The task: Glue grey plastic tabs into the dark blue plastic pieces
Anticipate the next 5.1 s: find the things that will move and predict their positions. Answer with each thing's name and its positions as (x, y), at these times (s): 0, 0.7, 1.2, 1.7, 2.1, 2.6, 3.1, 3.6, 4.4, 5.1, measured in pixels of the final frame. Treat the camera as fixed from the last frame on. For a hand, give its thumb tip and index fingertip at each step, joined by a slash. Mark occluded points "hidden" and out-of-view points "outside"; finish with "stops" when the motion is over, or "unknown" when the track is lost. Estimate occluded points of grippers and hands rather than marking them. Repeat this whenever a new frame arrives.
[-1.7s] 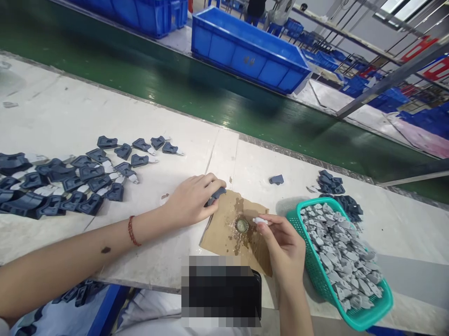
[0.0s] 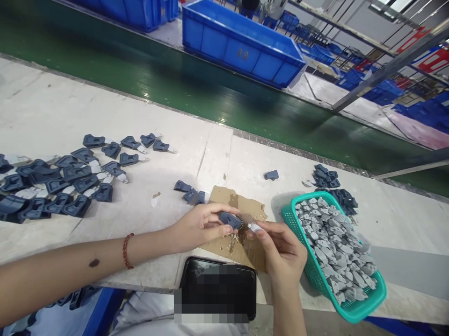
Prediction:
dark blue plastic piece: (230, 220) (227, 222) (229, 224) (227, 228) (227, 229) (226, 237) (228, 242) (226, 238) (172, 157) (172, 157)
grey plastic tab: (254, 227) (260, 225) (258, 226) (246, 229) (244, 230) (240, 237) (242, 240) (240, 236) (207, 193) (182, 160)
left hand: (237, 230)/(241, 216) (236, 239)/(232, 219) (237, 234)/(246, 231) (236, 238)/(233, 242) (236, 240)/(231, 243) (231, 245)/(235, 237) (234, 247)/(228, 246) (234, 250)/(229, 243) (212, 193)/(211, 180) (201, 207)/(208, 201)
right hand: (255, 229)/(256, 227) (261, 227)/(260, 225) (258, 230)/(256, 224) (246, 233)/(245, 227) (243, 233)/(242, 228) (241, 240)/(236, 236) (240, 243)/(237, 242) (242, 244)/(240, 245) (313, 229)/(310, 231) (271, 222)/(268, 217)

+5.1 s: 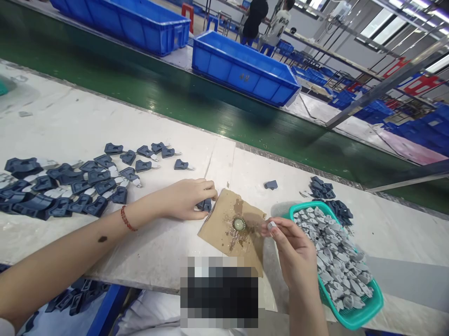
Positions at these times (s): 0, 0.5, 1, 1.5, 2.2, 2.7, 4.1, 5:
dark blue plastic piece: (208, 205) (210, 204) (209, 210) (227, 230) (235, 240) (234, 228) stops
grey plastic tab: (271, 225) (258, 220) (251, 227) (245, 227) (251, 227) (259, 224) (245, 231) (245, 231)
left hand: (207, 211)/(214, 205) (213, 214)/(219, 202) (214, 218)/(216, 209) (240, 251)/(237, 235) (245, 262)/(244, 246) (240, 242)/(237, 228) (237, 237)/(231, 233) (239, 237)/(240, 231)
right hand: (271, 226)/(269, 222) (260, 218)/(258, 216) (254, 225)/(252, 227) (249, 227)/(246, 232) (255, 225)/(253, 228) (258, 228)/(257, 221) (246, 233)/(243, 233) (244, 236)/(241, 232)

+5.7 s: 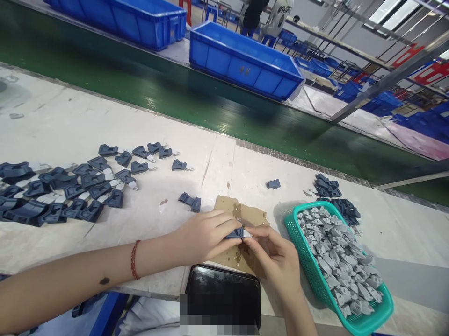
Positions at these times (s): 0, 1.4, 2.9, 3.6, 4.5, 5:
dark blue plastic piece: (235, 233) (252, 194) stops
grey plastic tab: (246, 233) (256, 203) stops
dark blue plastic piece: (196, 204) hidden (230, 237) stops
left hand: (240, 242)/(243, 231) (223, 219)/(214, 213) (235, 248)/(242, 237) (236, 240)/(239, 235) (237, 238)/(238, 244) (237, 239)/(230, 248)
right hand: (246, 235)/(244, 233) (299, 225)/(295, 222) (247, 233)/(243, 239) (256, 229)/(254, 236) (254, 234)/(247, 233) (246, 235)/(239, 234)

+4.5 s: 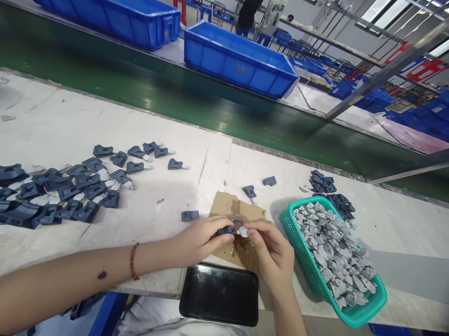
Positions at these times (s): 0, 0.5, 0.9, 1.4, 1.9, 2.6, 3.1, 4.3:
dark blue plastic piece: (226, 231) (226, 231) (224, 232) (224, 229) (247, 221) (268, 204) stops
grey plastic tab: (243, 231) (237, 230) (234, 231) (235, 225) (257, 211) (277, 203) stops
dark blue plastic piece: (189, 216) (189, 216) (189, 216) (189, 216) (189, 216) (195, 207) (224, 224) (229, 222)
left hand: (234, 235)/(236, 240) (234, 235)/(227, 244) (233, 236)/(230, 245) (235, 234)/(228, 243) (231, 232)/(235, 231) (194, 210)/(192, 209) (233, 230)/(232, 228) (234, 234)/(240, 228)
right hand: (251, 230)/(244, 229) (243, 231)/(236, 230) (239, 231)/(232, 230) (218, 242)/(229, 208) (235, 221)/(243, 208) (310, 214)/(306, 205) (316, 219)/(313, 216) (255, 230)/(246, 223)

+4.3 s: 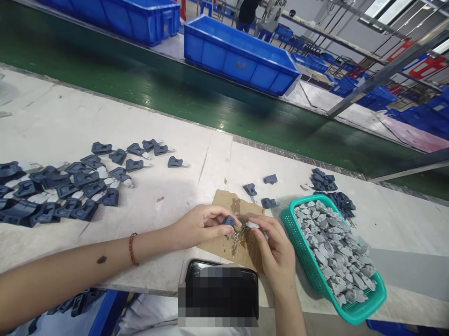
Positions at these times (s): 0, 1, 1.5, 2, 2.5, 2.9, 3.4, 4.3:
dark blue plastic piece: (229, 221) (228, 229) (227, 229) (225, 230) (223, 229) (208, 222) hidden hidden
grey plastic tab: (253, 225) (252, 228) (244, 229) (236, 229) (233, 233) (215, 224) (252, 197) hidden
left hand: (235, 233)/(240, 227) (237, 238)/(237, 233) (236, 238)/(238, 235) (233, 237)/(233, 239) (233, 243)/(229, 238) (223, 222)/(210, 229) (263, 207)/(265, 192) (243, 187)/(242, 184)
right hand: (256, 229)/(246, 222) (253, 231)/(250, 228) (246, 232)/(244, 230) (241, 234)/(236, 232) (249, 242)/(239, 236) (273, 245)/(265, 239) (276, 244)/(268, 237) (274, 245)/(262, 239)

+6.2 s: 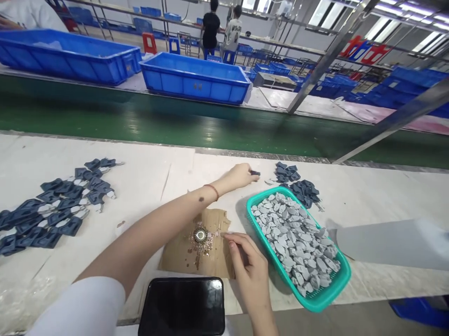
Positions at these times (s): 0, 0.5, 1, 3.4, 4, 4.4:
pile of blue pieces with grey tabs: (60, 205) (60, 205) (60, 205) (60, 205) (20, 221) outside
right hand: (232, 242)/(222, 237) (239, 250)/(232, 246) outside outside outside outside

